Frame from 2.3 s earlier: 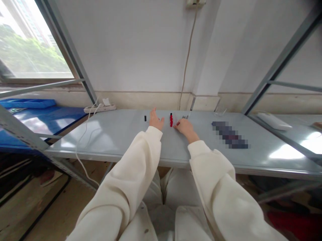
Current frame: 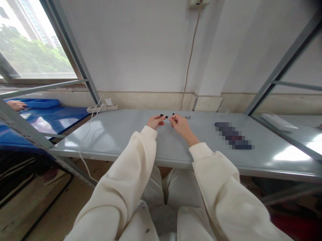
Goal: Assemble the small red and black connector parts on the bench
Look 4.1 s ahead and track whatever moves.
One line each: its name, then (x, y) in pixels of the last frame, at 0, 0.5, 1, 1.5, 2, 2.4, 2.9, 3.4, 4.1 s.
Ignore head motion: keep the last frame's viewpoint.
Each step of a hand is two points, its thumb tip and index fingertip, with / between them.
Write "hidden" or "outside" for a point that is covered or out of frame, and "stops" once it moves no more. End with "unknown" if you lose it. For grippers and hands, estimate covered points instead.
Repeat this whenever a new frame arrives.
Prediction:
small black connector sleeve: (164, 116) (163, 115) (166, 117) (174, 123) (174, 126) (173, 126) (172, 117) (173, 117) (174, 114)
left hand: (167, 116)/(165, 118) (165, 114)/(163, 118) (170, 119)/(168, 118) (176, 127)/(174, 125) (176, 130)/(173, 127) (175, 128)/(175, 125) (170, 116)/(170, 117) (170, 116)/(170, 117) (172, 118)/(173, 111)
right hand: (169, 119)/(170, 120) (169, 120)/(169, 119) (179, 119)/(180, 119) (178, 129)/(180, 128) (178, 130)/(180, 129) (178, 130)/(180, 129) (176, 126)/(175, 126) stops

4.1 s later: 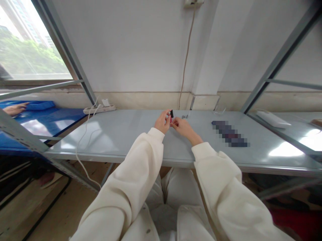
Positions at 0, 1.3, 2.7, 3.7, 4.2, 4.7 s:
small black connector sleeve: (172, 114) (173, 116) (147, 119) stops
small red connector sleeve: (171, 124) (171, 124) (171, 124) (168, 121) (165, 118) (166, 118)
left hand: (170, 117)/(171, 111) (172, 118)/(171, 113) (150, 123)/(147, 122) (168, 123)/(168, 122) (166, 119)/(166, 118) (167, 119)/(167, 118)
right hand: (172, 125)/(172, 124) (173, 120)/(175, 121) (181, 125)/(181, 124) (175, 126)/(178, 125) (175, 125)/(177, 125) (173, 126)/(173, 126)

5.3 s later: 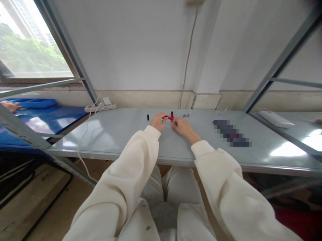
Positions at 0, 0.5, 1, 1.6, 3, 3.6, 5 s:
small red connector sleeve: (168, 117) (171, 119) (170, 121) (157, 115) hidden hidden (149, 124)
left hand: (168, 117)/(169, 117) (169, 121)/(173, 117) (168, 119)/(167, 118) (157, 112)/(156, 112) (152, 116)/(152, 115) (154, 113)/(152, 110) (169, 116)/(169, 116)

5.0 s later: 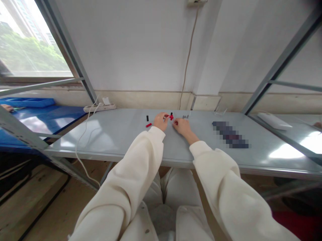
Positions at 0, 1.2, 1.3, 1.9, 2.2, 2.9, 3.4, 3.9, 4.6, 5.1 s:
small red connector sleeve: (170, 117) (169, 121) (165, 120) (156, 119) stops
small red connector sleeve: (172, 118) (172, 118) (172, 118) (172, 118) (172, 118) hidden hidden (166, 117) (165, 115) (167, 119)
left hand: (169, 117)/(169, 116) (156, 109)/(157, 111) (150, 108)/(152, 111) (147, 110)/(149, 112) (147, 108)/(150, 112) (172, 122)/(174, 113) (171, 119)/(172, 118) (166, 119)/(165, 118) (164, 117)/(165, 114) (165, 120)/(166, 117)
right hand: (174, 123)/(174, 124) (168, 124)/(169, 124) (164, 124)/(165, 123) (156, 123)/(157, 123) (157, 123)/(158, 121) (176, 120)/(179, 119) (174, 121)/(177, 119) (175, 120)/(175, 121) (169, 120)/(169, 120) (167, 121)/(167, 120)

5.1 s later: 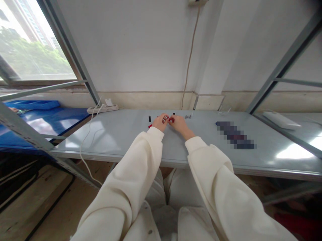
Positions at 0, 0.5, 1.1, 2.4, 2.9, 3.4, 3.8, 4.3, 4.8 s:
small red connector sleeve: (170, 120) (166, 118) (162, 119) stops
small black connector sleeve: (174, 114) (174, 114) (174, 114) (172, 113) (166, 116) (164, 116) (166, 114) (167, 116) (167, 116)
left hand: (167, 120)/(168, 117) (156, 114)/(155, 111) (156, 114)/(156, 112) (168, 121)/(169, 120) (166, 119)/(166, 115) (162, 116)/(162, 115) stops
right hand: (169, 121)/(169, 121) (165, 122)/(166, 121) (162, 123)/(163, 122) (171, 115)/(172, 116) (167, 118)/(167, 119) stops

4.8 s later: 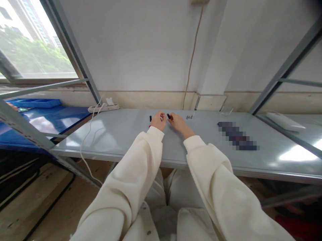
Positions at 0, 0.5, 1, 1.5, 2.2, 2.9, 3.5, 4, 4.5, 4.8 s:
left hand: (165, 116)/(164, 115) (163, 117)/(164, 117) (163, 118)/(164, 118) (170, 125)/(169, 127) (170, 124)/(169, 126) (165, 123)/(166, 125) (166, 121)/(166, 124) (168, 117)/(169, 116) stops
right hand: (168, 120)/(169, 118) (167, 123)/(168, 124) (166, 123)/(168, 123) (174, 121)/(175, 122) (175, 120)/(175, 122) (168, 123)/(169, 120) (168, 121)/(169, 120) (172, 119)/(168, 117) (174, 110)/(174, 121) (175, 108)/(178, 118)

